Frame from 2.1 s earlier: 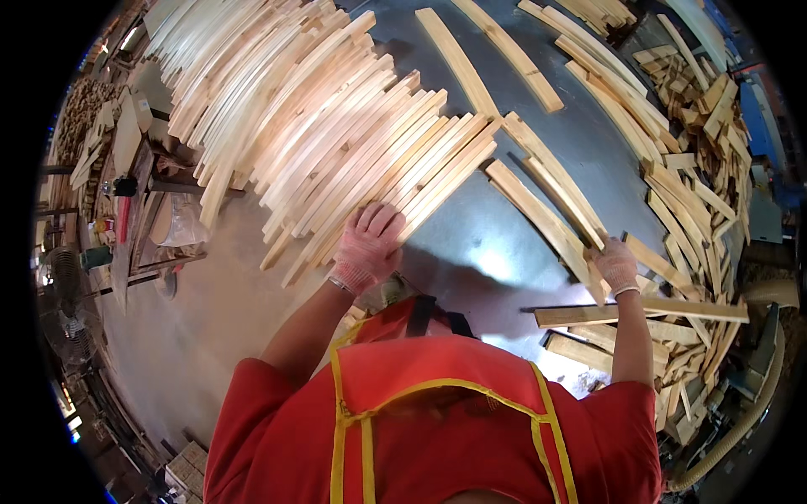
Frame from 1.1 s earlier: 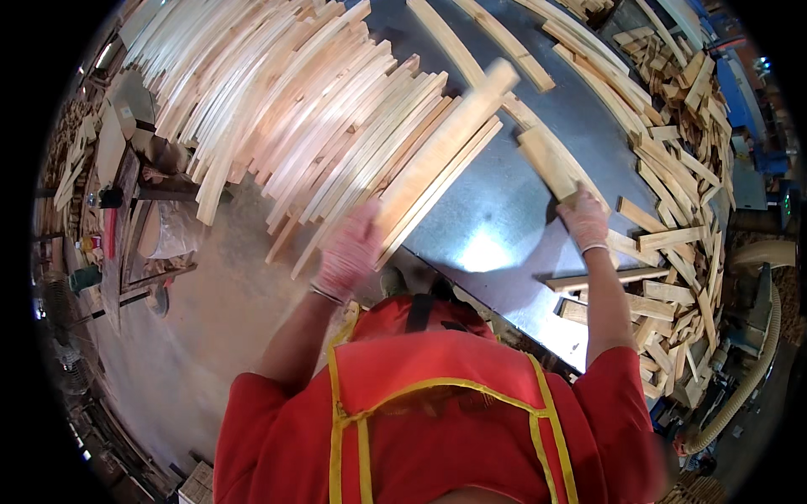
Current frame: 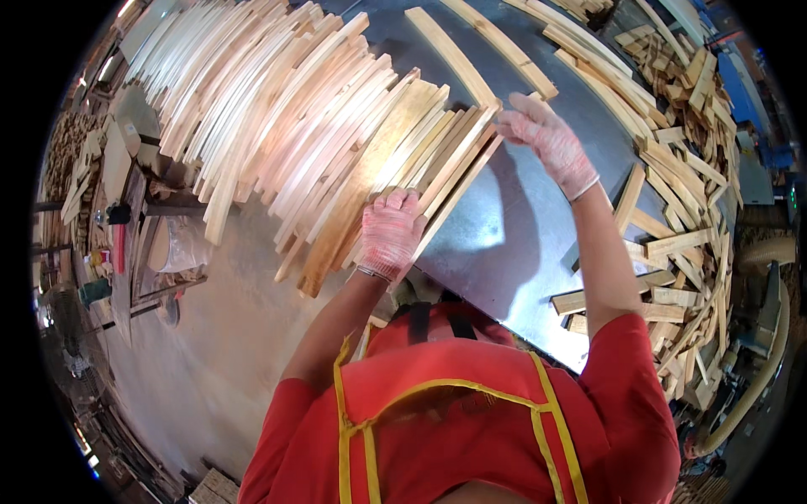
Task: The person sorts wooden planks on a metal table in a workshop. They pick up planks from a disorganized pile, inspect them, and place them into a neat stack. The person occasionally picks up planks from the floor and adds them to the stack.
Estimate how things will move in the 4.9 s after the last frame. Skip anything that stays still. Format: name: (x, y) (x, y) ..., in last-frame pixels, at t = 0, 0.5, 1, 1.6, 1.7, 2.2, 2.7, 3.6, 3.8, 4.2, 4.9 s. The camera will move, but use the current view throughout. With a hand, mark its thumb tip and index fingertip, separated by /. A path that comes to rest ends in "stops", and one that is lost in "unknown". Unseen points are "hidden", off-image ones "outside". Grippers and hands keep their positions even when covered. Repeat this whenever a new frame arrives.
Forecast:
wide wooden plank: (366, 174) (371, 180) (384, 169) (749, 110) (749, 110) hidden hidden hidden hidden hidden hidden
bundle of wooden slats: (385, 170) (385, 170) (385, 170) (385, 170) (385, 170) (385, 170) (402, 187) (394, 105) (385, 57) (370, 14) outside
left hand: (422, 217)/(413, 187) (367, 200)/(355, 181) (398, 214)/(381, 170) (449, 250)/(441, 208) (445, 254)/(437, 214) (289, 234)/(270, 229) (340, 254)/(341, 255) (333, 177)/(317, 128) (320, 128)/(309, 83) (310, 75)/(297, 52) (310, 8)/(317, 6)
right hand: (513, 119)/(513, 101) (432, 241)/(440, 213) (400, 295)/(391, 277) (666, 155)/(667, 143) (590, 176)/(588, 166) (458, 237)/(478, 214) (469, 204)/(486, 193) (451, 175)/(468, 159) (455, 131)/(468, 120) (433, 49)/(452, 42) outside

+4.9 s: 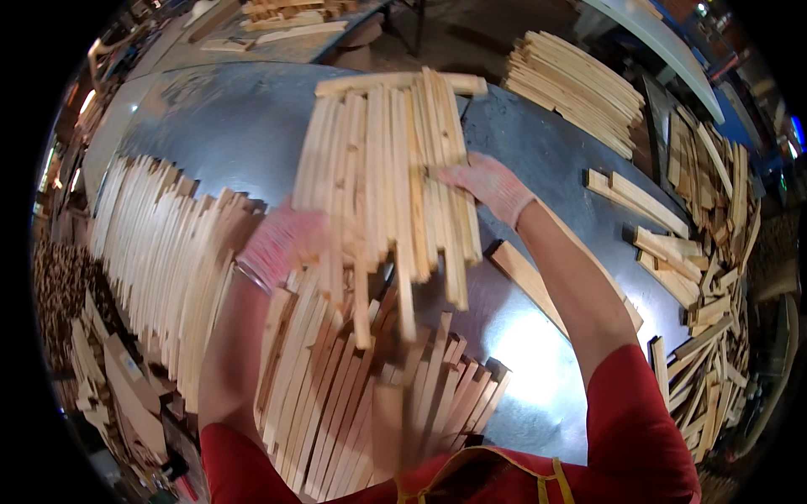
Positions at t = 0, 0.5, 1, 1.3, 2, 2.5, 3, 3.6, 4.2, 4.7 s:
bundle of wooden slats: (385, 183) (388, 139) (384, 138) (384, 138) (384, 138) (384, 138) (384, 138) (384, 138) (384, 138) (299, 105)
bundle of slats with a crosswise plank: (372, 403) (372, 403) (372, 403) (372, 403) (372, 403) (394, 408) (448, 402) (533, 370) (539, 217) (427, 155)
pair of wooden planks: (530, 280) (530, 280) (534, 302) (543, 322) (465, 429) hidden hidden hidden hidden hidden
left hand: (322, 235)/(328, 222) (328, 159)/(311, 138) (354, 347)/(337, 302) (375, 452)/(357, 427) (324, 489)/(293, 478) (289, 443)/(307, 434) (372, 452)/(379, 433) (490, 412)/(452, 382) (502, 182)/(469, 158) (275, 130)/(266, 134)
right hand: (438, 174)/(451, 181) (530, 214)/(550, 171) (551, 361)/(573, 314) (546, 371)/(567, 328) (475, 459)/(482, 427) (447, 459)/(469, 430) (525, 412)/(535, 388) (580, 385)/(593, 368) (597, 250)/(598, 244) (504, 151)/(505, 146)

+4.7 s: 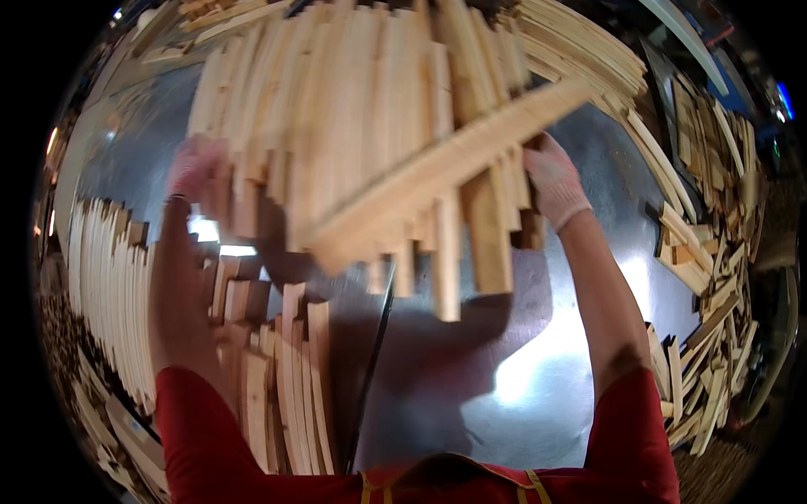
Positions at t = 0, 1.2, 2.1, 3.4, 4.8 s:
bundle of wooden slats: (246, 107) (191, 99) stops
bundle of slats with a crosswise plank: (410, 151) (298, 105) stops
pale wooden plank: hidden (643, 328) outside hidden hidden
flat wooden plank: hidden hidden hidden (657, 402) (629, 401)
left hand: (221, 143)/(213, 148) (347, 467)/(321, 449) outside/(323, 503) (617, 408)/(637, 387) (548, 469)/(558, 446)
right hand: (510, 142)/(508, 132) (644, 339)/(650, 314) outside/(357, 487) (672, 430)/(672, 431) (774, 339)/(771, 331)

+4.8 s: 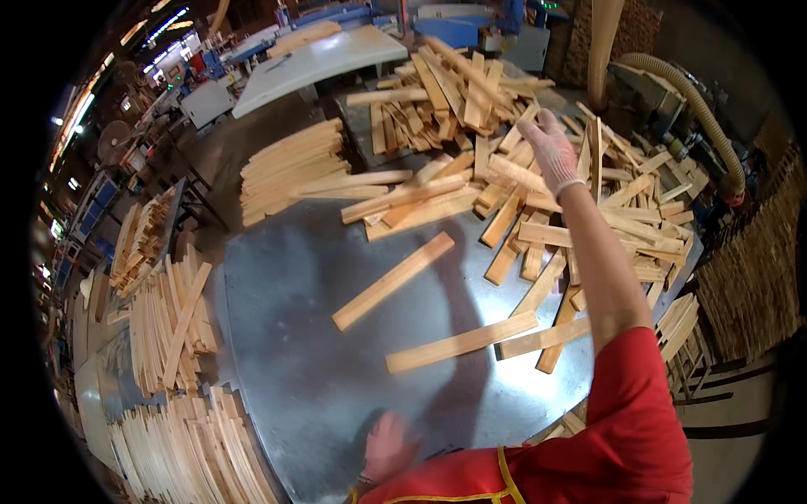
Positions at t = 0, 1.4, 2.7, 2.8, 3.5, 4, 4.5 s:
flat wooden plank: (462, 343) (307, 420) hidden hidden hidden hidden hidden
long wooden plank: hidden hidden (542, 350) (523, 364) (388, 441) (338, 394) (372, 373)
handful of wooden planks: hidden hidden (596, 233) (596, 239) (469, 325) (398, 335) (380, 369)
left hand: (418, 441)/(404, 417) (330, 469)/(323, 468) (499, 387)/(495, 370) (484, 402)/(479, 382) (362, 494)/(347, 476) (363, 448)/(360, 434) (409, 397)/(399, 385)
right hand: (520, 135)/(530, 132) (390, 432)/(387, 409) (614, 239)/(619, 249) (608, 252)/(607, 262) (472, 327)/(481, 314) (418, 366)/(441, 320) (426, 420)/(426, 389)

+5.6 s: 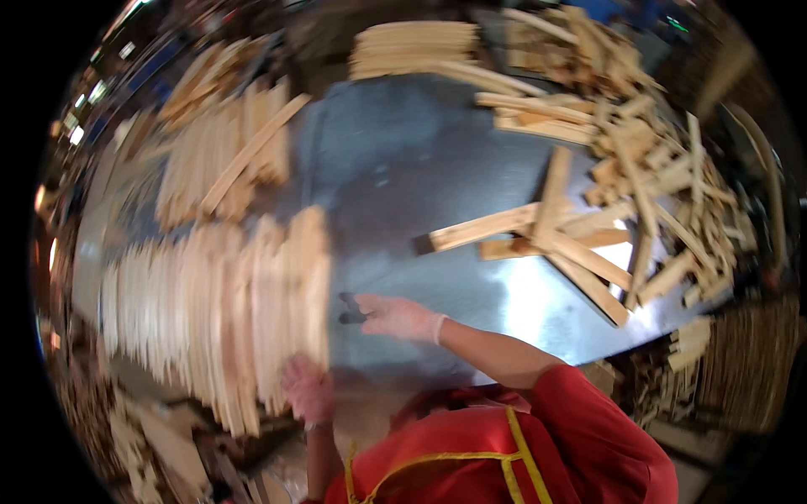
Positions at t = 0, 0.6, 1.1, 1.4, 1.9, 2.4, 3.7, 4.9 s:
handful of wooden planks: (313, 290) hidden hidden hidden (310, 307) (310, 307) hidden hidden
two pale wooden planks: (552, 195) (575, 198) (548, 201) (430, 243) (374, 288) (330, 306) hidden hidden
knotty wooden plank: (586, 287) (612, 280) (597, 264) (536, 239) (391, 308) (344, 321) hidden hidden
orange and pale plank pair: (574, 236) (574, 236) (574, 236) (574, 236) (574, 236) (574, 236) (507, 268) (389, 313)
left hand: (327, 373)/(297, 352) (532, 237)/(518, 190) (484, 239)/(488, 204) (416, 273)/(400, 255) (399, 326)/(358, 299) (349, 343)/(319, 316) (505, 284)/(491, 275) (520, 315)/(502, 284)
right hand: (370, 323)/(370, 293) (569, 290)/(580, 269) (569, 272)/(564, 244) (504, 261)/(507, 235) (451, 387)/(445, 368) (582, 469)/(572, 459) (514, 320)/(507, 296) (670, 194)/(671, 194)

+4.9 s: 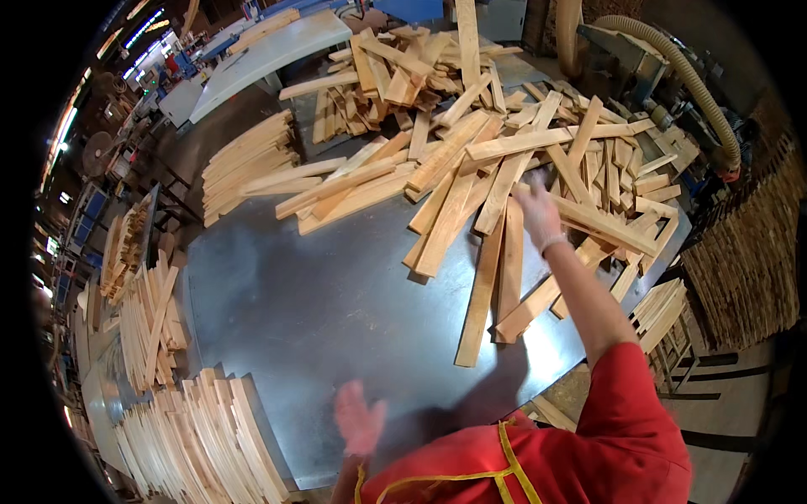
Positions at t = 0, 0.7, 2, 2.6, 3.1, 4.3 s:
small bunch of wooden planks: (494, 277) (441, 338) (337, 366) (326, 421) (262, 438) (263, 460)
yellowish wooden plank: hidden (548, 268) (529, 277) (357, 403) (376, 378) hidden
left hand: (381, 407)/(354, 385) (432, 402)/(427, 384) (375, 410)/(349, 392) (353, 458)/(349, 437) (294, 496)/(274, 488) (435, 410)/(420, 390)
right hand: (511, 194)/(522, 187) (439, 353)/(434, 336) (528, 286)/(539, 255) (373, 410)/(372, 399) (395, 415)/(389, 401) (477, 251)/(485, 214)

